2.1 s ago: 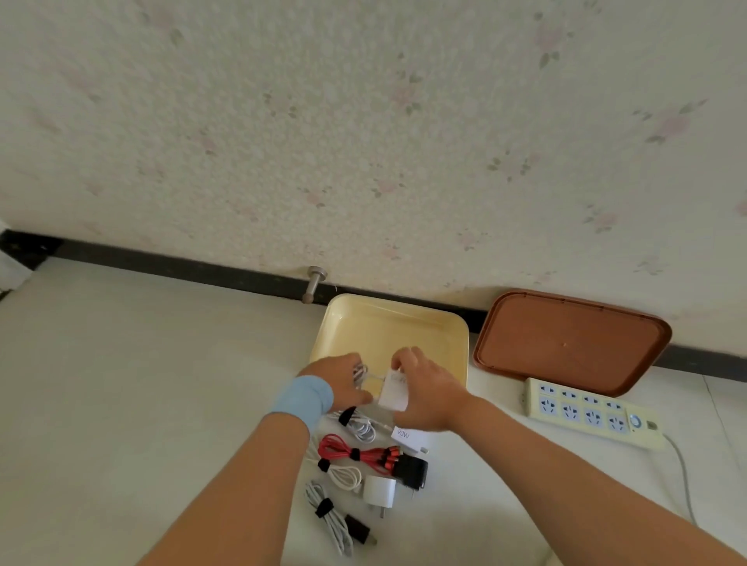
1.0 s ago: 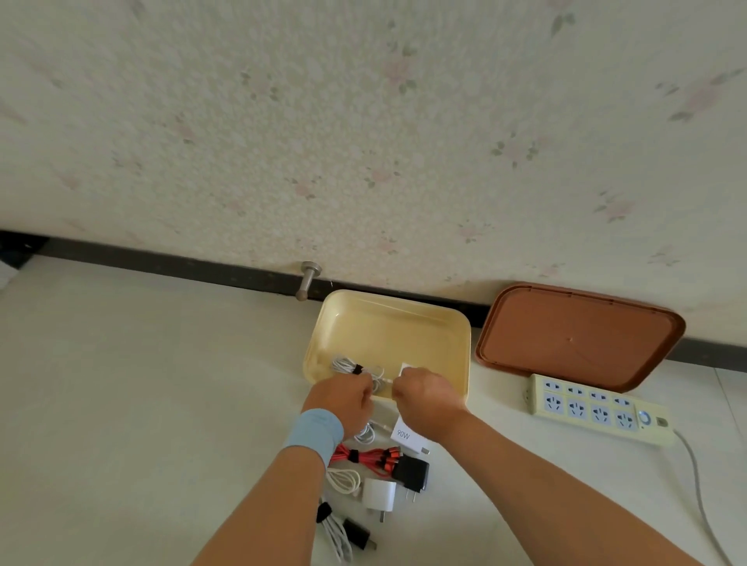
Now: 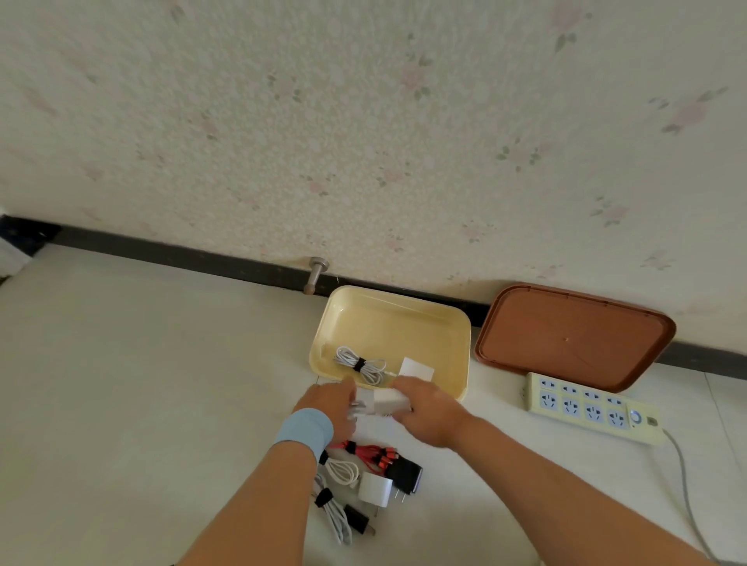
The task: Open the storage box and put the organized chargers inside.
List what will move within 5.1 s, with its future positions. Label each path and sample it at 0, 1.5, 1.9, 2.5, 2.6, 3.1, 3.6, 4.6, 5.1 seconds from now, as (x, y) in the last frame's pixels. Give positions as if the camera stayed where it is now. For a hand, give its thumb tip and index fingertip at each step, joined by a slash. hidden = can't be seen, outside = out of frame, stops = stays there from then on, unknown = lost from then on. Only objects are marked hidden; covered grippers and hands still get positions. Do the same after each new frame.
white 90W charger with white cable: (376, 401) (388, 345) stops
black charger with red cable: (381, 460) (349, 444) (358, 444) (389, 422) (393, 423) (384, 374) (393, 318) (382, 325) (382, 325)
white charger with cream cable: (357, 480) (357, 480) (357, 480) (357, 480) (357, 480) (357, 480) (357, 480) (357, 480) (351, 445)
small black charger with grey cable: (341, 515) (341, 515) (341, 515) (341, 515) (341, 515) (341, 515) (341, 515) (341, 515) (357, 478)
left hand: (351, 415)/(352, 400) (327, 452)/(346, 412) (312, 484)/(338, 416) (354, 436)/(372, 412) (358, 434)/(366, 419) (346, 366)/(346, 362) (350, 325)/(360, 314) (360, 358)/(366, 355) (325, 487)/(344, 428)
right hand: (395, 411)/(387, 391) (344, 460)/(360, 424) (371, 504)/(357, 435) (432, 450)/(418, 404) (438, 455)/(427, 413) (405, 390)/(405, 357) (421, 328)/(420, 311) (400, 365)/(388, 354) (373, 495)/(379, 433)

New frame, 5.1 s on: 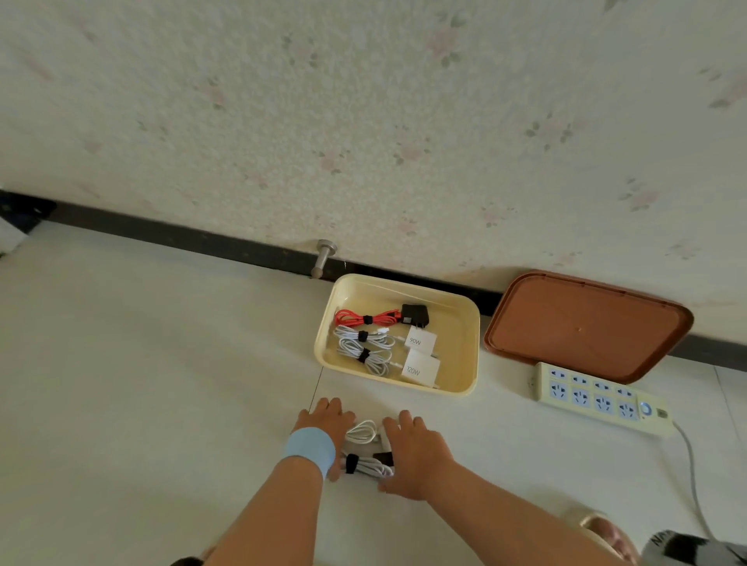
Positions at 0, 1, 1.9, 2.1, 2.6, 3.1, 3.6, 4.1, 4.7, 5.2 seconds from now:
white charger with cream cable: (365, 433) (398, 328) (395, 299) (395, 299) (395, 299) (401, 305) (402, 298) stops
small black charger with grey cable: (366, 466) (396, 353) (398, 332) (393, 334) (381, 361) (383, 363) (383, 363) (387, 352) (378, 331) (383, 328)
left hand: (331, 473)/(350, 415) (382, 358)/(378, 332) (366, 335)/(378, 316) (361, 326)/(376, 316) (360, 346)/(362, 342) (364, 335)/(380, 300) (376, 332)/(388, 312) (384, 342)/(378, 334) (363, 318)/(366, 323) (460, 284)/(470, 265)
right hand: (380, 482)/(386, 420) (409, 349)/(411, 318) (408, 338)/(407, 323) (405, 343)/(404, 331) (384, 355)/(384, 347) (398, 350)/(389, 335) (431, 329)/(415, 301) (399, 370)/(397, 359) (400, 345)/(388, 331) (532, 290)/(522, 265)

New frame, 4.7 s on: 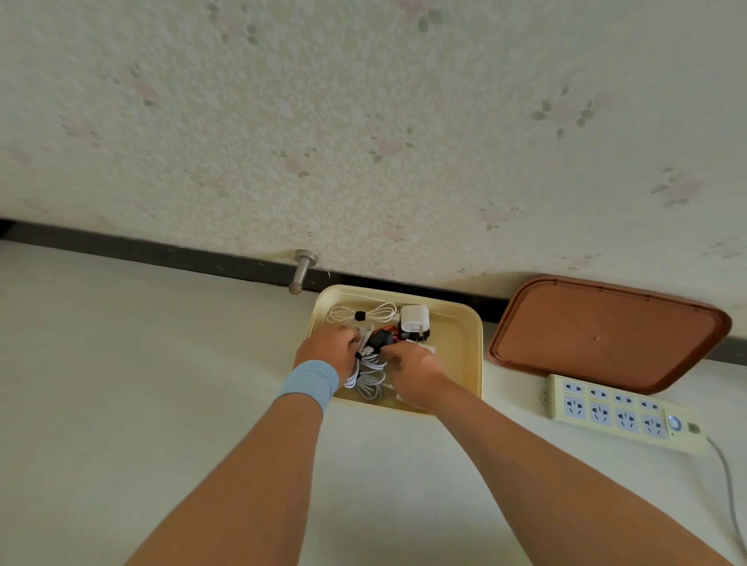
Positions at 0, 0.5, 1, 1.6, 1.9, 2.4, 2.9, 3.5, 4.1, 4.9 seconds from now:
brown plastic box lid: (607, 334) (606, 337) (600, 340) (599, 315) (429, 291) (397, 344) stops
left hand: (350, 337)/(354, 342) (459, 298)/(469, 274) (545, 323)/(547, 274) (511, 266)/(522, 259) (382, 287)/(395, 287) (317, 389)/(340, 363) (329, 369)/(311, 345) (368, 370)/(344, 326) (368, 376)/(358, 288) (364, 352)/(330, 317)
right hand: (393, 365)/(380, 348) (544, 302)/(530, 273) (589, 324)/(583, 277) (569, 314)/(564, 297) (509, 317)/(486, 305) (426, 419)/(404, 360) (423, 391)/(436, 347) (433, 376)/(454, 336) (420, 379)/(451, 304) (411, 400)/(450, 321)

